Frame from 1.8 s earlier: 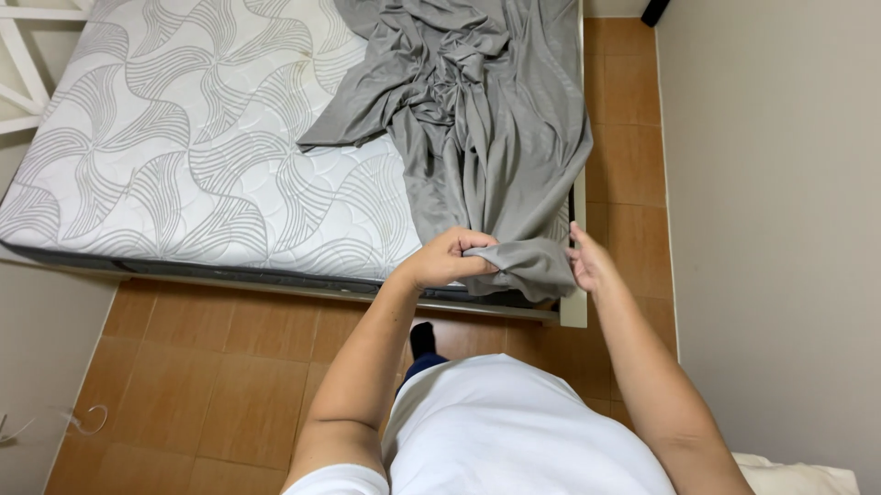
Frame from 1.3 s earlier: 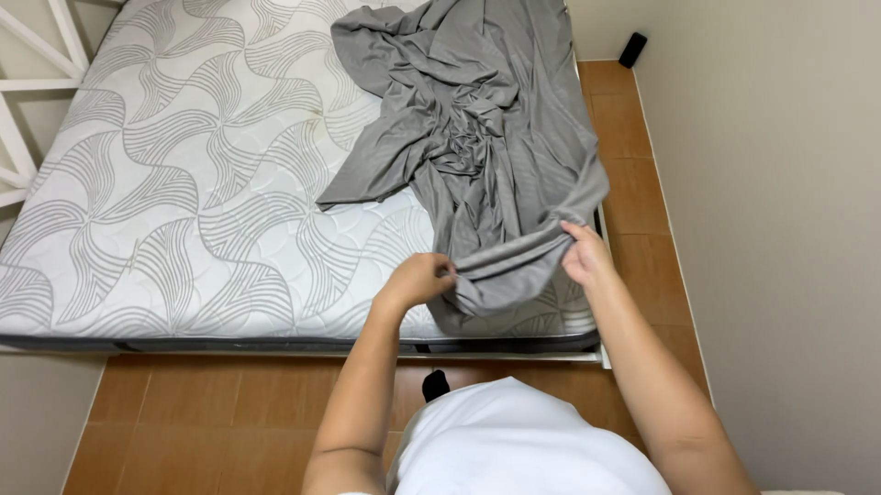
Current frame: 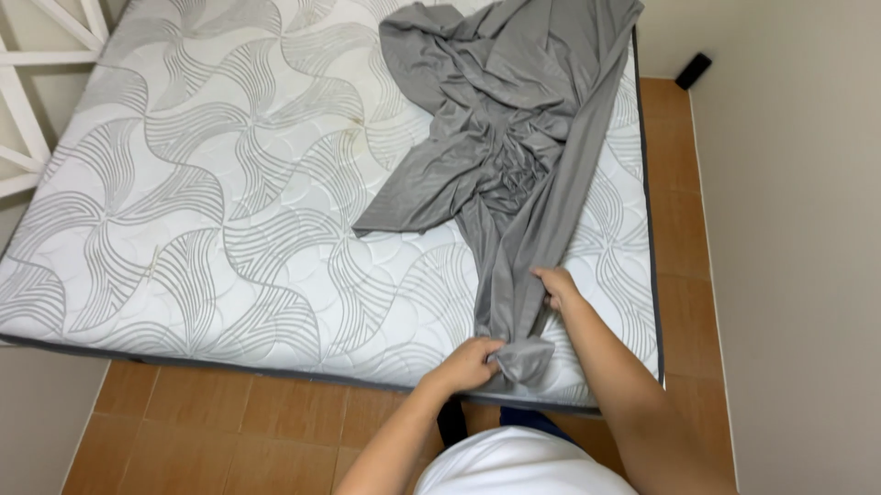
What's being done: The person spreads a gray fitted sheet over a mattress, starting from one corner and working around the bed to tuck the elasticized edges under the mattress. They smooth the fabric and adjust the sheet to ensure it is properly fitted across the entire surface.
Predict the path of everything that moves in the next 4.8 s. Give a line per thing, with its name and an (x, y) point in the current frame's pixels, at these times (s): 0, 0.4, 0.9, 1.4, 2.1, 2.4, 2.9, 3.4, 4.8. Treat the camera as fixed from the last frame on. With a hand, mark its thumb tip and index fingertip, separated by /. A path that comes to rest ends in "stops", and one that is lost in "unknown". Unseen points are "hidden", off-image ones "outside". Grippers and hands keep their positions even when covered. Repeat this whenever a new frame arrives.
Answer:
gray fitted sheet: (507, 151) (508, 149) (504, 165) (500, 148) (463, 145) stops
left hand: (497, 362)/(509, 352) (507, 275)/(499, 261) (504, 277)/(465, 270) (431, 242)/(420, 230) (466, 302)/(467, 290) (502, 311)/(499, 298) (650, 347)/(647, 334) (667, 306)/(663, 292) (768, 187)/(760, 187)
right hand: (532, 265)/(535, 269) (589, 233)/(585, 227) (554, 220)/(568, 189) (511, 235)/(507, 237) (545, 284)/(534, 281) (577, 317)/(563, 307) (681, 329)/(663, 317) (710, 319)/(690, 308) (758, 188)/(736, 192)

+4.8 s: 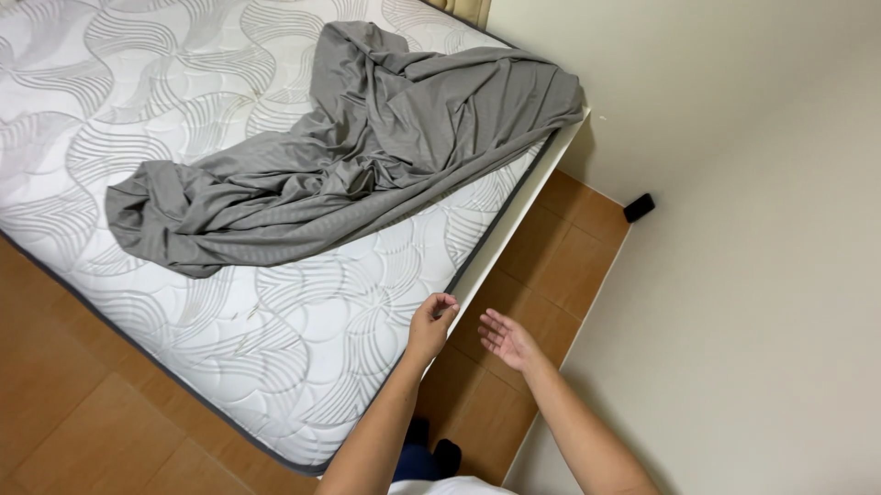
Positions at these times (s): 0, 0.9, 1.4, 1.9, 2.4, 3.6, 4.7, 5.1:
gray fitted sheet: (351, 158) (351, 158) (351, 158) (417, 114) (421, 120) (410, 128) (403, 145) (387, 178)
left hand: (457, 305)/(455, 302) (523, 133)/(520, 128) (542, 118)/(531, 118) (535, 123)/(522, 121) (527, 128)/(521, 127) (502, 170)/(500, 170) (416, 219)/(419, 219) (377, 257)/(379, 259)
right hand: (498, 313)/(488, 309) (550, 144)/(543, 149) (569, 109)/(568, 115) (567, 90)/(566, 90) (582, 84)/(585, 83) (584, 120)/(585, 114) (535, 246)/(531, 241) (502, 307)/(502, 300)

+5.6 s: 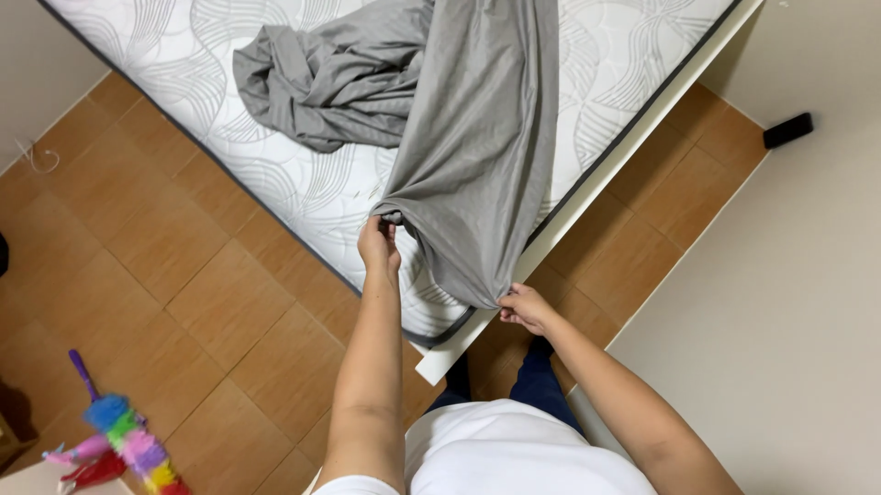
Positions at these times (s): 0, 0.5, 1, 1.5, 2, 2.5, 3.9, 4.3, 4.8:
gray fitted sheet: (447, 110) (421, 162) (432, 170) (436, 171) (443, 185) (438, 168) (469, 132) (492, 103) (477, 72)
left hand: (376, 215)/(378, 213) (318, 247)/(308, 243) (479, 323)/(475, 302) (461, 316)/(468, 297) (441, 375)/(468, 372) (447, 376)/(468, 372) (576, 183)/(572, 177) (610, 205)/(624, 198) (610, 128)/(610, 126)
right hand: (498, 300)/(496, 290) (460, 322)/(458, 317) (511, 290)/(506, 288) (490, 265)/(481, 271) (526, 209)/(508, 214) (525, 245)/(530, 238) (593, 212)/(587, 210) (633, 83)/(603, 101) (659, 31)/(659, 22)

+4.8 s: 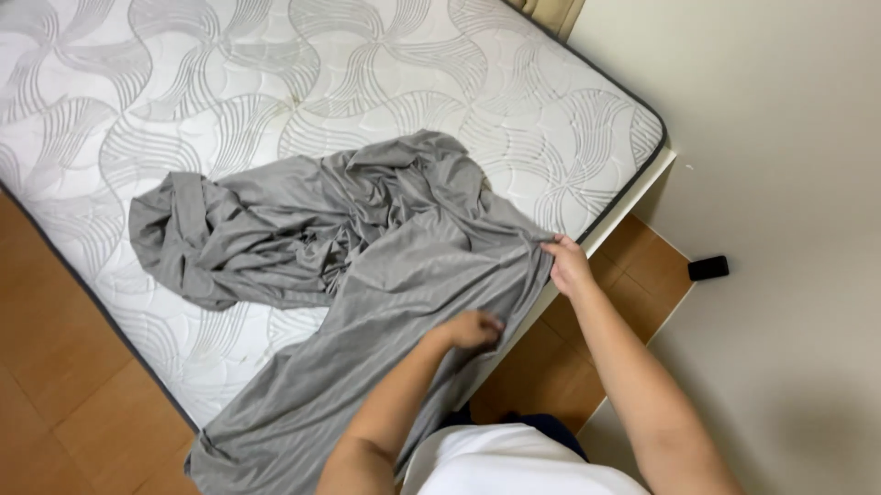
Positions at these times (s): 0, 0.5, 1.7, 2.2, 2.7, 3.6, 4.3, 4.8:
gray fitted sheet: (365, 268) (363, 272) (403, 270) (402, 246) (394, 236) (449, 196) (438, 202) (449, 188)
left hand: (495, 334)/(498, 327) (535, 234)/(532, 232) (609, 174)/(603, 154) (634, 181)/(639, 180) (591, 143)/(588, 138) (677, 66)/(676, 65) (598, 87)/(597, 77) (634, 69)/(632, 64)
right hand: (542, 244)/(543, 234) (552, 240)/(544, 238) (667, 155)/(659, 176) (643, 147)/(631, 165) (657, 131)/(656, 130) (666, 126)/(676, 122) (653, 115)/(655, 119) (687, 137)/(684, 141)

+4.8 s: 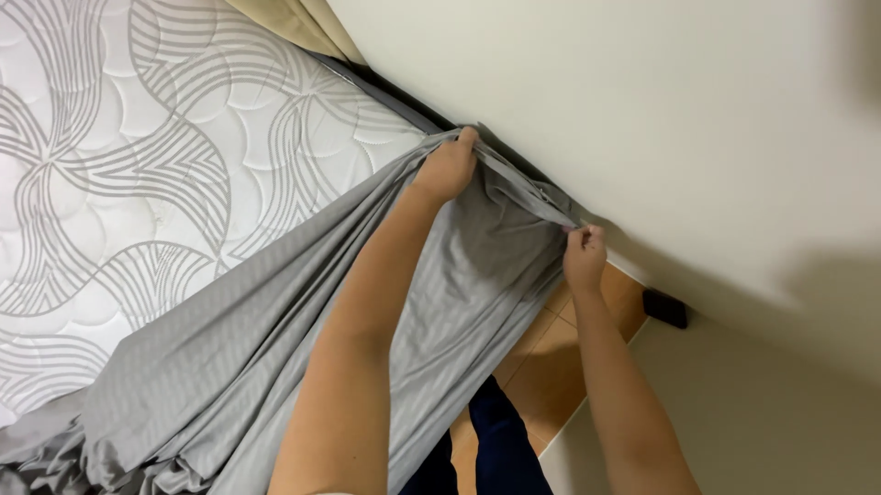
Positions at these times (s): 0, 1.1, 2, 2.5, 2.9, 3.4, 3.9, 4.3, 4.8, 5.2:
gray fitted sheet: (255, 357) (271, 351) (265, 373) (257, 416) stops
left hand: (465, 154)/(465, 140) (454, 152)/(457, 140) (402, 386)/(397, 358) outside/(328, 483) outside outside outside outside outside outside
right hand: (576, 229)/(574, 233) (500, 172)/(511, 158) (464, 366)/(489, 335) (386, 458)/(386, 431) outside outside outside outside outside outside

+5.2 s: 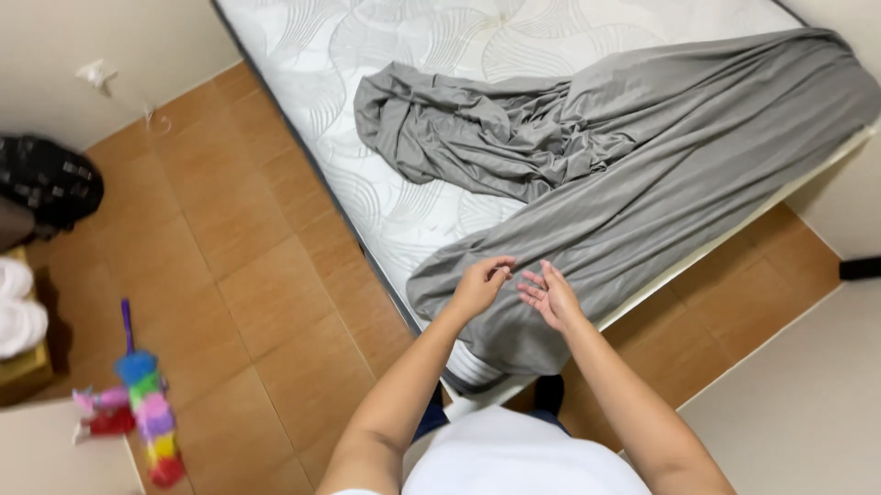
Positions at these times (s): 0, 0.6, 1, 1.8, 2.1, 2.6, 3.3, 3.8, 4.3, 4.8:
gray fitted sheet: (606, 172) (606, 172) (606, 172) (542, 196) (547, 194) (554, 192) (551, 224) (519, 211) (507, 201) (514, 208)
left hand: (507, 267)/(512, 258) (511, 285)/(521, 281) (524, 299)/(532, 291) (456, 253)/(451, 229) (456, 241)/(454, 240) (467, 268)/(477, 278) (414, 211)/(431, 210) (446, 366)/(478, 347) (455, 345)/(469, 348) (447, 350)/(466, 352)
right hand: (548, 261)/(541, 257) (545, 290)/(538, 285) (574, 317)/(564, 310) (502, 298)/(493, 296) (484, 302)/(474, 303) (493, 303)/(468, 288) (543, 428)/(536, 394) (499, 389)/(491, 363) (542, 382)/(539, 364) (547, 352)/(542, 342)

